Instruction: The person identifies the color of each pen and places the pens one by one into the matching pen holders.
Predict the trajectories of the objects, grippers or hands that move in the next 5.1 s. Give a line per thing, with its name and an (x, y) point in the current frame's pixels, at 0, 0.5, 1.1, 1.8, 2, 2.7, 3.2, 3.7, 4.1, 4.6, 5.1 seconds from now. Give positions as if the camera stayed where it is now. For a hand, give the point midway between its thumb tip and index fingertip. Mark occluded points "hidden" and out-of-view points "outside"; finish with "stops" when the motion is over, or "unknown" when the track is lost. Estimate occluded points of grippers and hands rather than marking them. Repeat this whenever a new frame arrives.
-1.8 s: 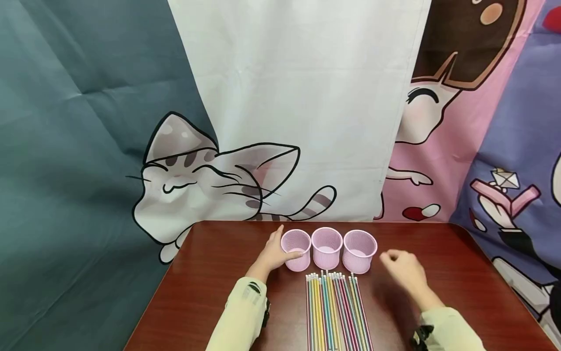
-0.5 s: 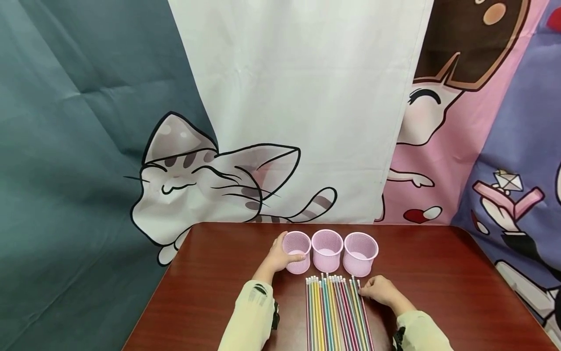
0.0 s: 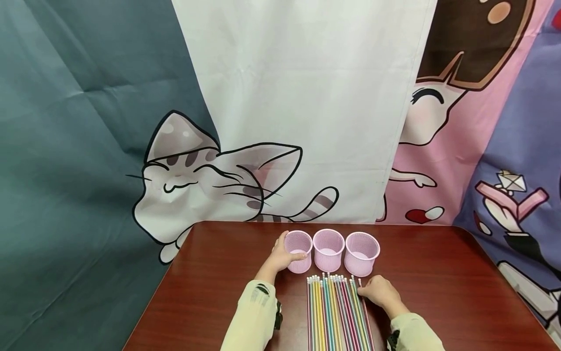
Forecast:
red striped pencil: (367, 317) (371, 315) (373, 306) (374, 284) (377, 276) (377, 256) (376, 240) (376, 229) (375, 229) (372, 240) (371, 243)
right hand: (365, 296) (366, 294) (365, 283) (367, 254) (370, 247) (374, 229) (381, 217) (385, 210) (387, 214) (386, 227) (385, 234)

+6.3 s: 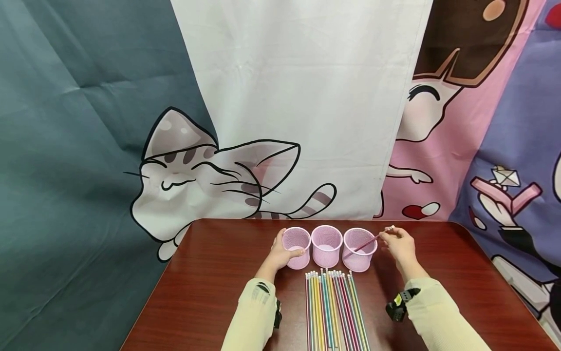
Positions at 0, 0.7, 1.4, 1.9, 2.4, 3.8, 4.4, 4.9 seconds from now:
red striped pencil: (350, 311) (350, 311) (350, 311) (349, 311) (348, 311) (348, 299) (351, 284) (354, 271)
right hand: (384, 232) (366, 250) (349, 297) (348, 298) (346, 297) (348, 289) (352, 274) (355, 262)

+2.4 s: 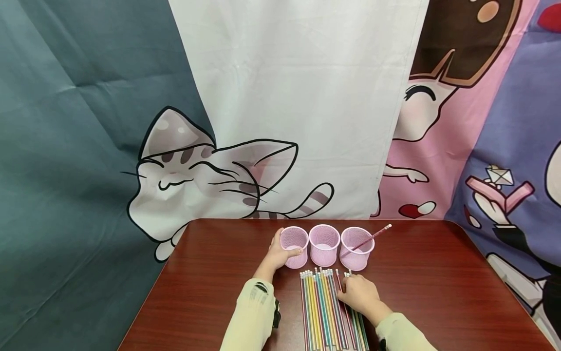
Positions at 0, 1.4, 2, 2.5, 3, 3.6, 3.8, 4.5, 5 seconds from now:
red striped pencil: (345, 309) (346, 297) (348, 283) (352, 270) (356, 258) (362, 245) (364, 241) (370, 231) (377, 226)
right hand: (344, 295) (346, 288) (350, 273) (352, 261) (357, 250) (363, 239) (366, 234) (376, 228) (386, 223)

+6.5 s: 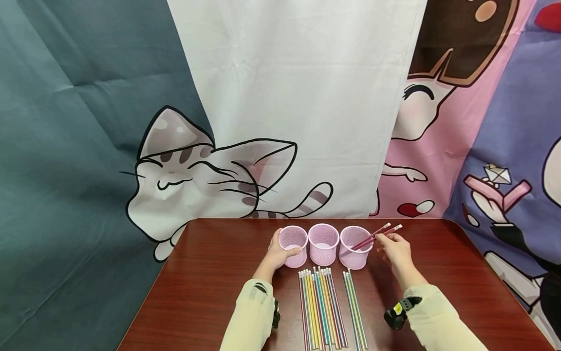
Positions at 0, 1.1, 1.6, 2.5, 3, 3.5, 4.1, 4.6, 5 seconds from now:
red striped pencil: (375, 239) (363, 238) stops
red striped pencil: (339, 307) (339, 307) (339, 307) (339, 307) (340, 307) (341, 308) (342, 304) (343, 298) (345, 291)
right hand: (380, 238) (372, 243) (372, 239) (339, 293) (339, 293) (340, 295) (340, 290) (345, 283) (347, 277)

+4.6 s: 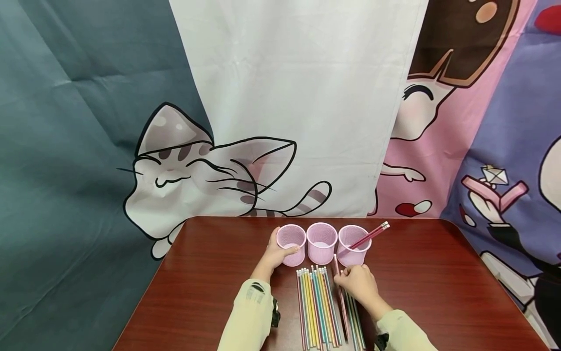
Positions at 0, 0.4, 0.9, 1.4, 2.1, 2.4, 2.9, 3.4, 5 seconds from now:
red striped pencil: (341, 296) (343, 289) (346, 279) (348, 269) (354, 258) (357, 251) (366, 237) (374, 223) (369, 241)
right hand: (343, 282) (345, 276) (346, 266) (351, 255) (357, 246) (361, 239) (371, 227) (382, 216) (378, 242)

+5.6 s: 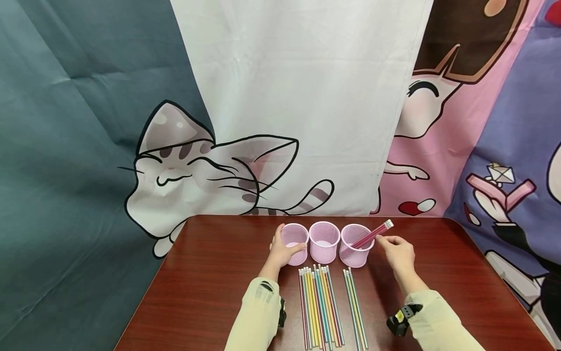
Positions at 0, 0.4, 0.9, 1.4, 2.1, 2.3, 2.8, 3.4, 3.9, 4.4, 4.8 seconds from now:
red striped pencil: (334, 306) (334, 306) (334, 306) (334, 306) (333, 306) (333, 306) (333, 304) (338, 294) (343, 281) (350, 267) (358, 254)
right hand: (380, 239) (348, 259) (332, 294) (333, 295) (333, 296) (333, 297) (332, 295) (339, 285) (346, 273) (352, 259) (360, 248)

